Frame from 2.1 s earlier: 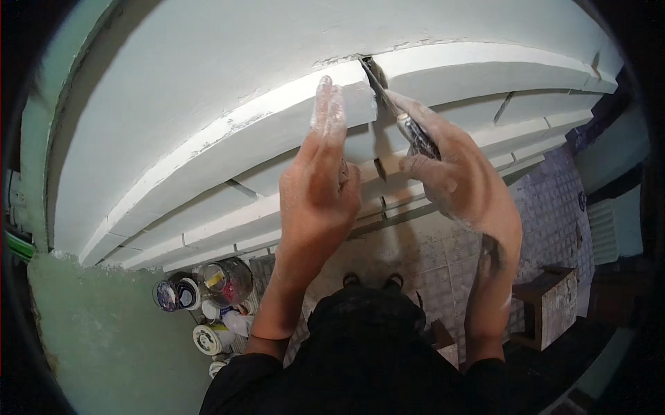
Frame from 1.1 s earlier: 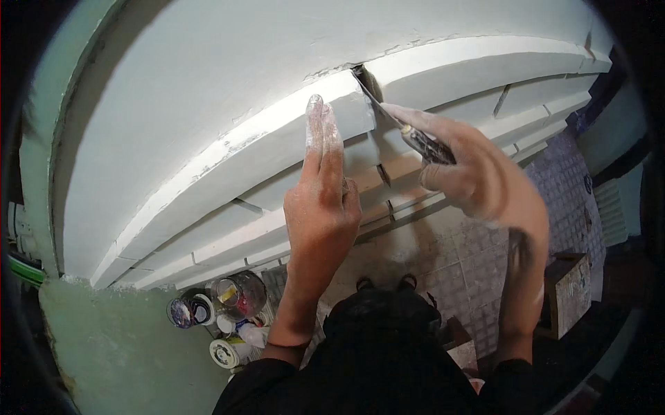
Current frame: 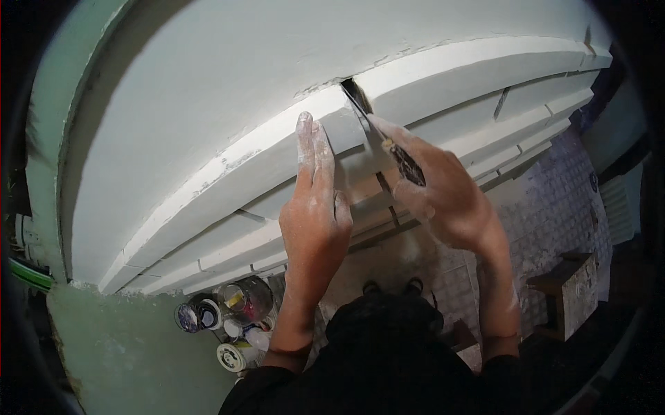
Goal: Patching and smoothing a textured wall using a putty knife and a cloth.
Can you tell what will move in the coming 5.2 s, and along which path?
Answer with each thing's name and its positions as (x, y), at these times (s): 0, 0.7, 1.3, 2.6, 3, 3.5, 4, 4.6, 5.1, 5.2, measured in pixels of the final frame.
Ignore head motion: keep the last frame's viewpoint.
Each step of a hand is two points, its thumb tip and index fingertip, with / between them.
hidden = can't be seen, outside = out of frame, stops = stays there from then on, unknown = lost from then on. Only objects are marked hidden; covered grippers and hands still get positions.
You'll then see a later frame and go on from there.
metal putty knife: (386, 141) (395, 219) (448, 209) (443, 207) (468, 172) (395, 75) (378, 64) (382, 59) (383, 110) (370, 209)
folded white sanding cloth: hidden (343, 238) (307, 142) (349, 124) (347, 124) (357, 136) (360, 137) (362, 137) (367, 252) (386, 260)
left hand: (328, 198)/(317, 128) (346, 229)/(320, 186) (307, 154)/(292, 152) (328, 156)/(341, 145) (331, 154)/(355, 136) (323, 160)/(340, 133) (339, 159)/(348, 147) (337, 154)/(354, 142) (365, 262)/(363, 245) (380, 278)/(380, 261)
right hand: (400, 187)/(379, 129) (378, 249)/(386, 221) (421, 237)/(430, 214) (430, 230)/(431, 216) (453, 190)/(459, 169) (406, 79)/(396, 43) (382, 77)/(392, 45) (385, 72)/(393, 39) (398, 143)/(402, 95) (385, 240)/(374, 203)

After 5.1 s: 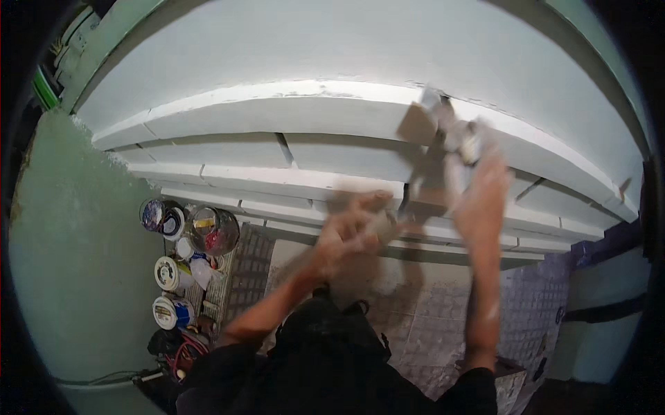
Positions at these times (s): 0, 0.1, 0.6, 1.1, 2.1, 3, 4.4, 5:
metal putty knife: (457, 133) (397, 201) (322, 203) (167, 99) (170, 109) stops
folded white sanding cloth: (382, 228) (390, 245) (348, 230) (441, 126) (422, 130) (369, 110) (302, 80) (384, 122)
left hand: (377, 234)/(382, 222) (378, 257)/(384, 245) (335, 233)/(337, 228) (191, 110)/(180, 102) (187, 120)/(178, 105) stops
right hand: (454, 162)/(476, 131) (393, 232)/(402, 199) (338, 238)/(346, 217) (429, 120)/(444, 128) (392, 142)/(399, 131) (359, 127)/(358, 114) (335, 115)/(309, 78) (376, 143)/(376, 114)

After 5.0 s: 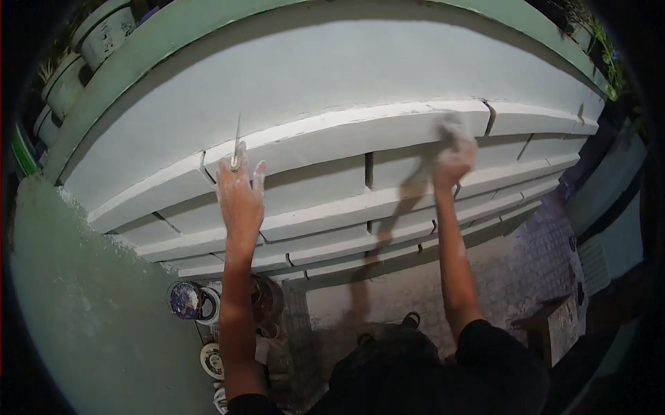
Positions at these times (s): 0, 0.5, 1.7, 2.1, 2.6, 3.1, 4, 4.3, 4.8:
metal putty knife: (235, 156) (236, 156) (255, 134) (252, 130) (258, 147) (231, 235) (248, 229) (245, 229) (253, 228)
folded white sanding cloth: (452, 131) (394, 142) (337, 159) (393, 118) (335, 179) (386, 192) (367, 197) (334, 204) (292, 238)
left hand: (259, 166)/(238, 145) (261, 169)/(241, 147) (272, 148)/(260, 141) (267, 140)/(259, 132) (261, 147)/(253, 136) (244, 244)/(242, 229) (255, 244)/(257, 226) (253, 246)/(251, 231) (259, 241)/(260, 226)
right hand: (447, 148)/(447, 125) (424, 147)/(423, 135) (371, 160)/(362, 150) (389, 139)/(384, 122) (351, 189)/(343, 177) (388, 207)/(388, 193) (363, 200)/(364, 191) (328, 212)/(324, 202) (298, 254)/(282, 248)

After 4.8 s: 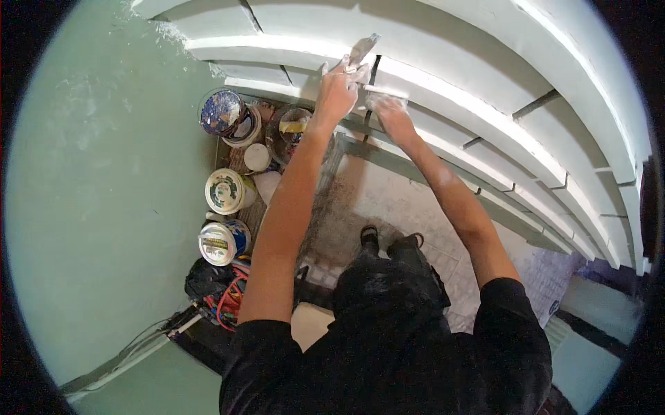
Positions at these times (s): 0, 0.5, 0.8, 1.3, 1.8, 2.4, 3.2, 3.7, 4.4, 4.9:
metal putty knife: (354, 62) (348, 59) (347, 61) (350, 63) (346, 62) (355, 61) (345, 59) (404, 129) (412, 108) (410, 109)
folded white sanding cloth: (384, 96) (384, 83) (386, 87) (390, 81) (383, 93) (456, 86) (389, 110) (420, 152) (434, 149) (443, 147)
left hand: (353, 79)/(364, 63) (346, 82)/(361, 67) (346, 83)/(359, 68) (348, 83)/(361, 68) (346, 83)/(351, 67) (354, 84)/(367, 65) (346, 81)/(349, 67) (410, 133)/(415, 117) (410, 106)/(378, 92) (407, 99)/(379, 88)
right hand: (380, 116)/(367, 100) (385, 88)/(386, 76) (377, 100)/(379, 88) (382, 90)/(383, 79) (372, 115)/(370, 93) (451, 112)/(447, 86) (403, 130)/(388, 112) (409, 153)/(410, 140) (424, 133)/(417, 108) (422, 130)/(411, 110)

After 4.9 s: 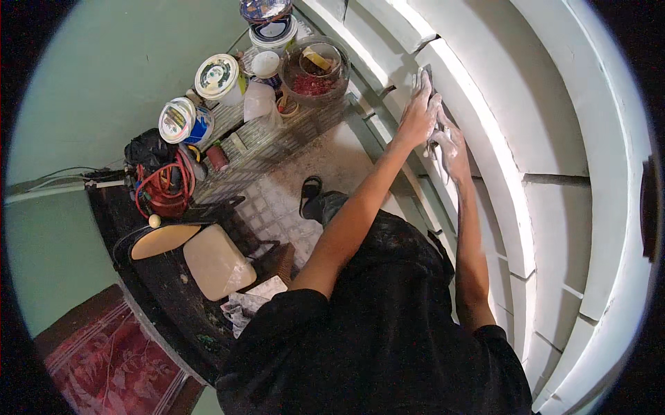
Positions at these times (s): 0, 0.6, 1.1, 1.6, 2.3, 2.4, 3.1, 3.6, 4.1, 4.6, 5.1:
metal putty knife: (434, 109) (436, 114) (432, 109) (426, 104) (442, 110) (443, 108) (438, 101) (441, 103) (432, 96) (427, 95) (430, 101)
folded white sanding cloth: (441, 164) (448, 168) (443, 165) (438, 153) (463, 88) (469, 94) stops
left hand: (438, 98)/(421, 73) (442, 96)/(421, 72) (438, 95)/(418, 71) (437, 87)/(414, 66) (447, 103)/(426, 74) (451, 102)/(428, 74) (442, 96)/(421, 69) (444, 100)/(424, 73) (436, 88)/(415, 62) (432, 85)/(411, 61) (434, 91)/(415, 66)
right hand: (433, 133)/(434, 112) (441, 125)/(434, 114) (439, 122)/(431, 109) (436, 111)/(430, 98) (475, 109)/(473, 79) (477, 115)/(470, 84) (477, 114)/(470, 89) stops

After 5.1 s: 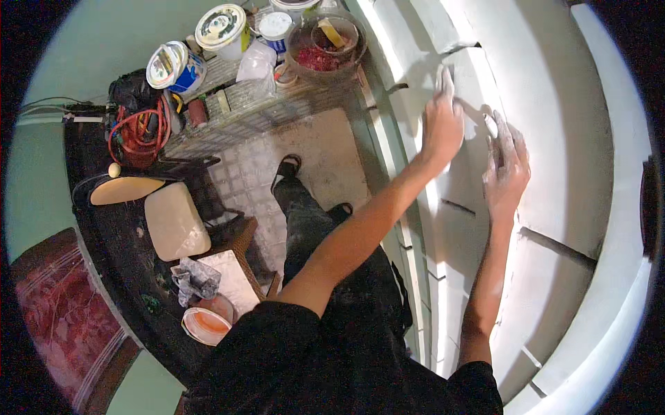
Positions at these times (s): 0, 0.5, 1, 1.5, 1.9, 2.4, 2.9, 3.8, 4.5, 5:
metal putty knife: (445, 112) (449, 114) (459, 120) (458, 112) (454, 101) (451, 100) (450, 122) (449, 126) (332, 127) (287, 124)
folded white sanding cloth: (490, 124) (491, 124) (491, 127) (491, 127) (493, 125) (493, 126) (495, 130) (494, 132) (474, 72) (477, 76)
left hand: (453, 103)/(441, 69) (457, 109)/(440, 76) (465, 109)/(452, 82) (465, 100)/(451, 74) (462, 93)/(449, 73) (458, 81)/(443, 61) (454, 97)/(444, 83) (445, 91)/(456, 97) (335, 98)/(335, 87) (293, 96)/(299, 85)
right hand: (497, 145)/(500, 117) (495, 147)/(499, 117) (496, 150)/(500, 120) (495, 149)/(499, 119) (495, 146)/(500, 116) (497, 143)/(500, 117) (501, 146)/(503, 118) (499, 147)/(503, 121) (479, 98)/(467, 69) (467, 96)/(459, 70)

